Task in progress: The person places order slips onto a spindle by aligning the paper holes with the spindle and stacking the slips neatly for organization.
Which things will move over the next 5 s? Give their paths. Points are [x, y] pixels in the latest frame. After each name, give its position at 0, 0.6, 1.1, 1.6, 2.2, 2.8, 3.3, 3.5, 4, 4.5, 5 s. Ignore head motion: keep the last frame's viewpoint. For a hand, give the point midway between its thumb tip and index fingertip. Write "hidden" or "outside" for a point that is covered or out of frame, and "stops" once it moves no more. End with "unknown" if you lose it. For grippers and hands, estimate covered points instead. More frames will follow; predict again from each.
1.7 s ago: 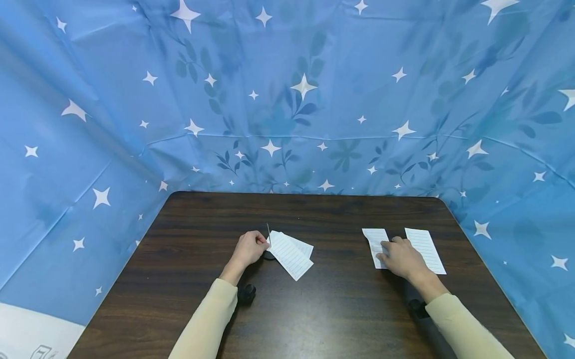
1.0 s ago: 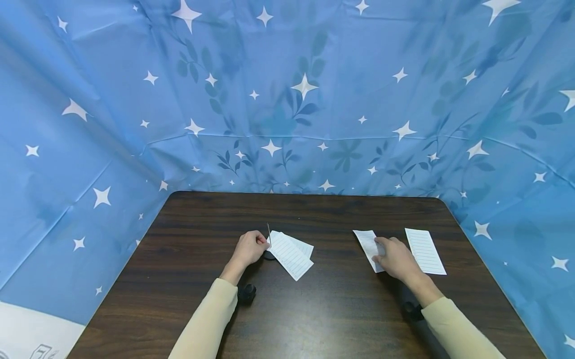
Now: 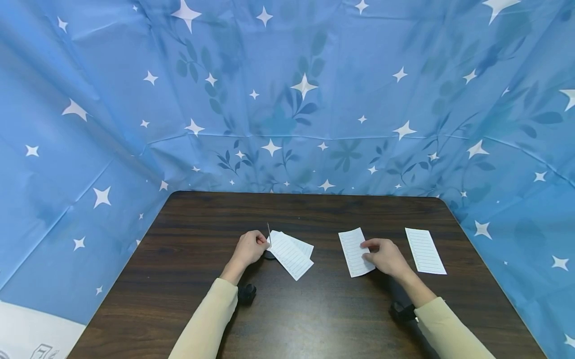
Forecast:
white lined order slip: [357, 252] [348, 250] [340, 247] [334, 245] [324, 243] [316, 239] [305, 235] [302, 235] [296, 234] [290, 235] [287, 236]
left hand: [271, 245] [271, 245] [271, 245] [271, 245] [271, 246] [271, 245] [271, 245] [270, 245] [267, 229] [267, 216] [271, 216]
right hand: [369, 253] [360, 251] [353, 250] [347, 248] [337, 245] [329, 242] [318, 237] [314, 237] [309, 236] [304, 236] [299, 237]

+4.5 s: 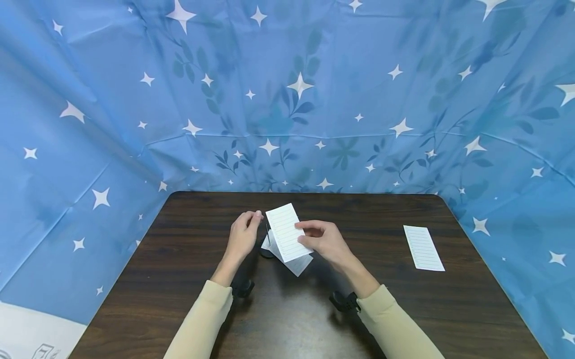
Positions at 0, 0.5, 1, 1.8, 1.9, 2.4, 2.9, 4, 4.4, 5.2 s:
white lined order slip: [287, 233] [284, 234] [282, 237] [282, 241] [283, 242] [285, 247] [286, 252] stops
left hand: [264, 215] [268, 215] [267, 216] [267, 222] [267, 223] [269, 230] [270, 234] [271, 241] stops
right hand: [301, 235] [296, 236] [294, 238] [295, 242] [295, 243] [296, 248] [296, 252] [298, 260] [300, 257] [302, 254]

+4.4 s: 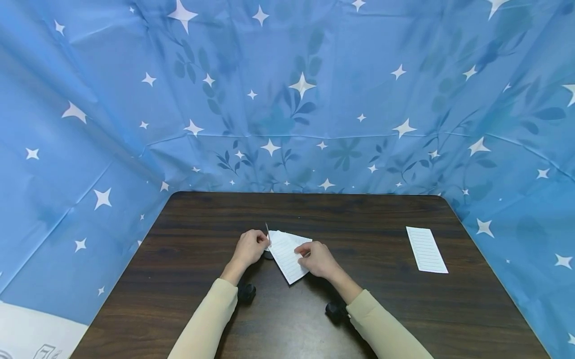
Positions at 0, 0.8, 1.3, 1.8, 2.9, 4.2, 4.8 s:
white lined order slip: [427, 249] [427, 249] [427, 249] [427, 249] [427, 249] [427, 249] [415, 245]
right hand: [302, 258] [303, 255] [312, 258] [330, 259] [367, 253] [406, 242] [424, 244]

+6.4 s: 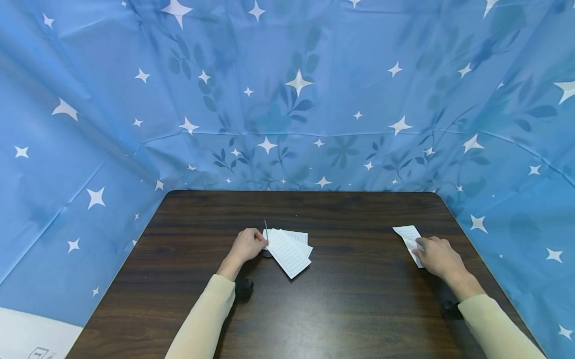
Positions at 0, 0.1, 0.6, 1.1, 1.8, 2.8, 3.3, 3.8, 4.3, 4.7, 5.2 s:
white lined order slip: [412, 244] [411, 245] [400, 248] [387, 249] [369, 250] [348, 242] [339, 239] [333, 238] [321, 236] [312, 234] [304, 230]
right hand: [424, 248] [423, 248] [411, 248] [400, 246] [381, 248] [362, 241] [352, 237] [344, 235] [333, 235] [324, 233] [315, 229]

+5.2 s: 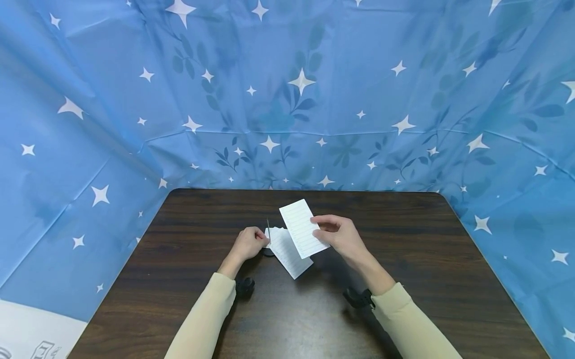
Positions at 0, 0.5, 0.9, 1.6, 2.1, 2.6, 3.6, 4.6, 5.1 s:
white lined order slip: [304, 228] [295, 230] [292, 230] [287, 230] [284, 231] [285, 234] [284, 234] [284, 245] [282, 252]
left hand: [270, 241] [270, 242] [270, 240] [263, 216] [267, 214] [269, 217] [269, 216] [269, 228] [270, 233]
right hand: [317, 228] [309, 229] [306, 229] [301, 228] [297, 228] [297, 232] [295, 235] [295, 244] [294, 253]

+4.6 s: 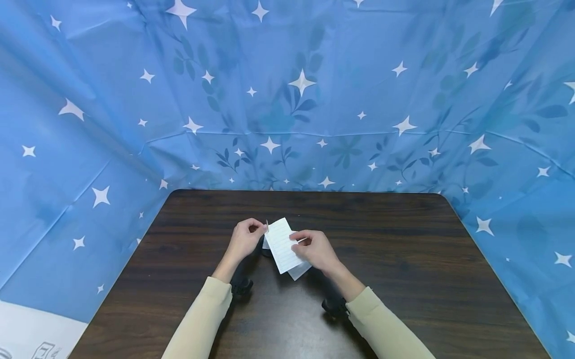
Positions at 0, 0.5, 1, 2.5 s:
white lined order slip: [284, 245] [282, 253] [283, 255] [287, 259]
left hand: [270, 228] [270, 234] [271, 237] [272, 243]
right hand: [296, 244] [294, 253] [294, 258] [300, 257]

